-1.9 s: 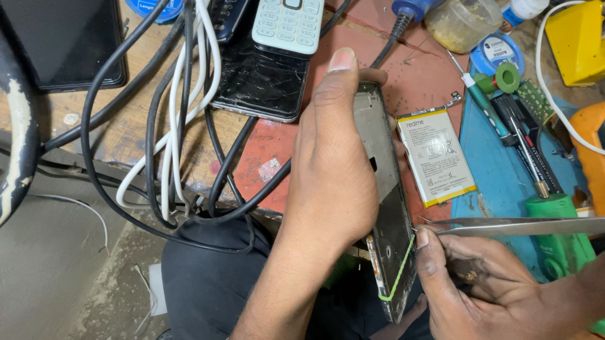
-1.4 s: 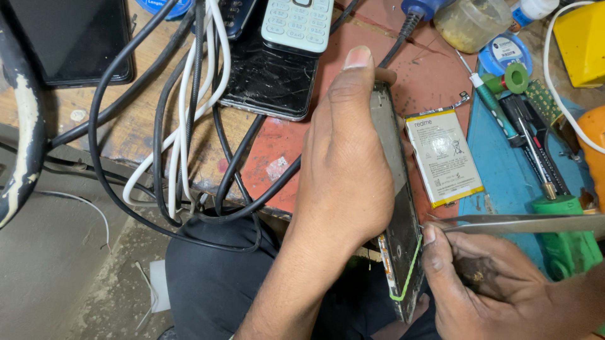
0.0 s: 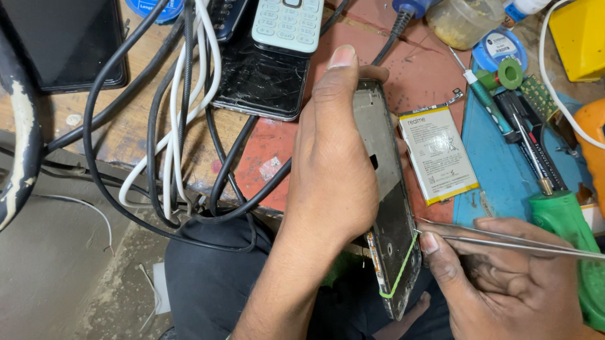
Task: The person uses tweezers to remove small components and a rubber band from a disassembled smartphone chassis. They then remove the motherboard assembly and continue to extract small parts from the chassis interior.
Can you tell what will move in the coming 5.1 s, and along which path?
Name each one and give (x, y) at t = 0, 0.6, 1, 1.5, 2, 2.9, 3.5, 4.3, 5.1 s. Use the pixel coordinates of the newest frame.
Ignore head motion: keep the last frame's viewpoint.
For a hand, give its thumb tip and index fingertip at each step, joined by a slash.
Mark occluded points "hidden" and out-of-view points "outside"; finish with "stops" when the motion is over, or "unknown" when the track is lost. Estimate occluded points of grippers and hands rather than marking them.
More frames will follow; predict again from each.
smartphone chassis with green rubber band: (389, 196) (391, 196) (389, 197) (384, 194) (380, 196) (375, 192) stops
curved metal tweezers: (515, 244) (509, 248) (515, 243) (511, 244) (518, 213) (478, 199) (475, 178) (526, 257) (467, 238)
left hand: (332, 64)/(391, 88) (364, 75)/(375, 73) (339, 67)/(388, 84) (336, 62)/(390, 85) (329, 65)/(389, 81) (317, 58)/(392, 72) (310, 66)/(385, 75) (313, 63)/(387, 74) (319, 65)/(387, 75)
right hand: (441, 243)/(489, 214) (432, 241)/(485, 217) (438, 237)/(487, 227) (437, 229)/(487, 227) (434, 211)/(486, 194) (436, 221)/(465, 186) (480, 180)/(496, 170) (477, 225)/(476, 208) (421, 188)/(425, 176)

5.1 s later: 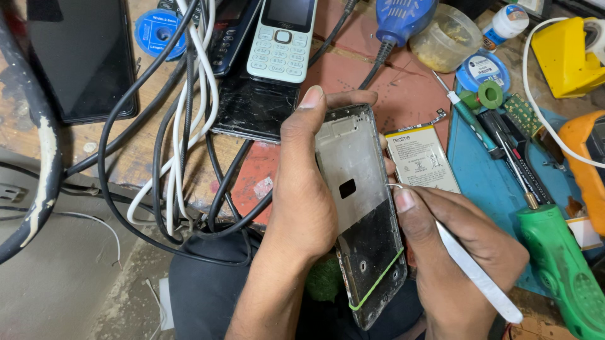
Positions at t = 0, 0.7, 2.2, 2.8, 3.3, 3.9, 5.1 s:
curved metal tweezers: (457, 251) (466, 254) (459, 275) (485, 251) (489, 255) (494, 263) (478, 269)
left hand: (306, 95)/(372, 99) (309, 95)/(372, 103) (308, 93)/(374, 97) (316, 91)/(377, 102) (322, 94)/(384, 104) (328, 92)/(390, 101) (325, 94)/(384, 108)
right hand: (411, 203)/(416, 191) (415, 213)/(415, 198) (406, 220)/(410, 202) (408, 206)/(410, 193) (415, 210)/(416, 199) (416, 209)/(417, 201) (411, 211)/(416, 201)

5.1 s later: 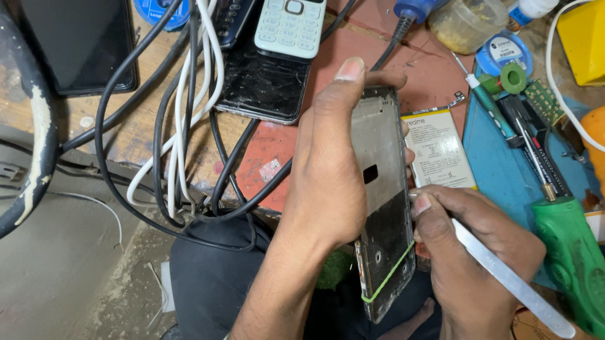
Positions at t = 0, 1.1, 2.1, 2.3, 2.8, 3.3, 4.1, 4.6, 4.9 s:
curved metal tweezers: (489, 261) (478, 279) (500, 256) (491, 266) (476, 283) (480, 279) (478, 285) (472, 287) (471, 290)
left hand: (340, 71)/(400, 89) (344, 74)/(409, 89) (346, 77)/(411, 89) (346, 77)/(408, 89) (343, 77)/(406, 92) (348, 74)/(412, 91) (353, 75)/(415, 93) (358, 74)/(417, 94) (357, 71)/(419, 89)
right hand: (421, 201)/(426, 190) (416, 225)/(420, 211) (426, 198)/(424, 190) (420, 205)/(423, 197) (420, 233)/(424, 214) (421, 227)/(424, 212) (420, 232)/(427, 215) (420, 243)/(426, 221) (420, 246)/(427, 224)

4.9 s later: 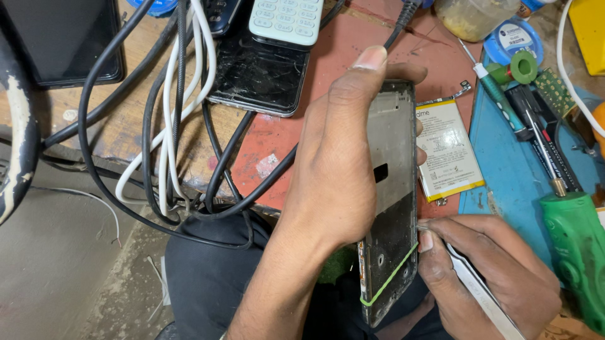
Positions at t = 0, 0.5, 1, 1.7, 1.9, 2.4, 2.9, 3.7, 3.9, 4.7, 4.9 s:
smartphone chassis with green rubber band: (389, 199) (389, 200) (391, 198) (389, 196) (388, 196) (388, 197) (389, 198) (387, 199) (381, 196) (373, 194) (370, 188)
curved metal tweezers: (475, 288) (478, 288) (477, 286) (476, 287) (475, 289) (470, 295) (471, 293) (473, 300) (479, 268) (513, 288) (488, 304)
left hand: (360, 58)/(426, 79) (359, 58)/(425, 78) (361, 55)/(427, 79) (359, 56)/(425, 79) (358, 56)/(421, 81) (362, 54)/(426, 75) (360, 55)/(424, 78) (358, 56)/(425, 79) (344, 55)/(411, 75) (311, 56)/(400, 64) (296, 54)/(388, 57)
right hand: (423, 242)/(431, 220) (422, 242)/(432, 222) (422, 242)/(430, 220) (423, 230)/(434, 209) (420, 235)/(427, 217) (417, 252)/(428, 225) (428, 248)/(437, 225) (418, 246)/(424, 226) (423, 218)/(432, 197) (505, 279)/(495, 226) (452, 292)/(452, 243)

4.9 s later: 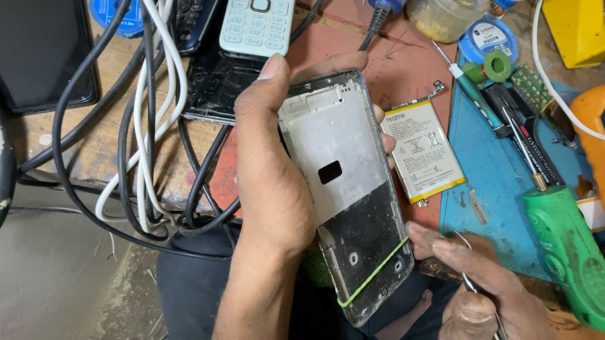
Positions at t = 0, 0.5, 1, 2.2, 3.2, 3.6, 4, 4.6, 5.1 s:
smartphone chassis with green rubber band: (349, 194) (353, 192) (361, 191) (354, 192) (320, 202) stops
curved metal tweezers: (480, 300) (490, 303) (480, 295) (460, 283) (416, 305) stops
left hand: (264, 67)/(360, 64) (279, 61)/(362, 67) (295, 57)/(372, 76) (294, 53)/(368, 70) (228, 82)/(327, 84) (230, 81)/(328, 85) (233, 83)/(330, 84) stops
right hand: (445, 290)/(443, 241) (488, 288)/(464, 255) (433, 270)/(433, 237) (447, 282)/(473, 237) (405, 300)/(420, 282) (408, 296)/(420, 278) stops

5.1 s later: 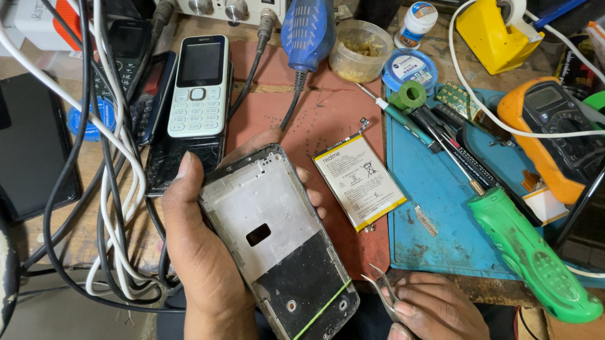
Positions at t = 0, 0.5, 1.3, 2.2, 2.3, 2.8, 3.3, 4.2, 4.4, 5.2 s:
smartphone chassis with green rubber band: (280, 246) (280, 246) (279, 246) (279, 247) (279, 247) (286, 240) (294, 239) (306, 238) stops
curved metal tweezers: (401, 320) (400, 320) (400, 322) (399, 323) (399, 324) (404, 314) (394, 315) (404, 302) (418, 321) (418, 320)
left hand: (182, 164)/(271, 139) (182, 165)/(271, 142) (180, 163)/(271, 142) (179, 164)/(269, 144) (179, 165)/(270, 142) (190, 158)/(273, 138) (207, 149)/(279, 135) (232, 147)/(301, 141) (231, 146)/(306, 138) (230, 143)/(304, 135)
right hand: (397, 314)/(403, 298) (391, 317)/(399, 301) (393, 320)/(400, 304) (390, 323)/(399, 305) (388, 326)/(398, 307) (391, 310)/(403, 294) (381, 305)/(384, 296) (387, 284)/(392, 264) (399, 305)/(402, 286) (401, 307)/(403, 288)

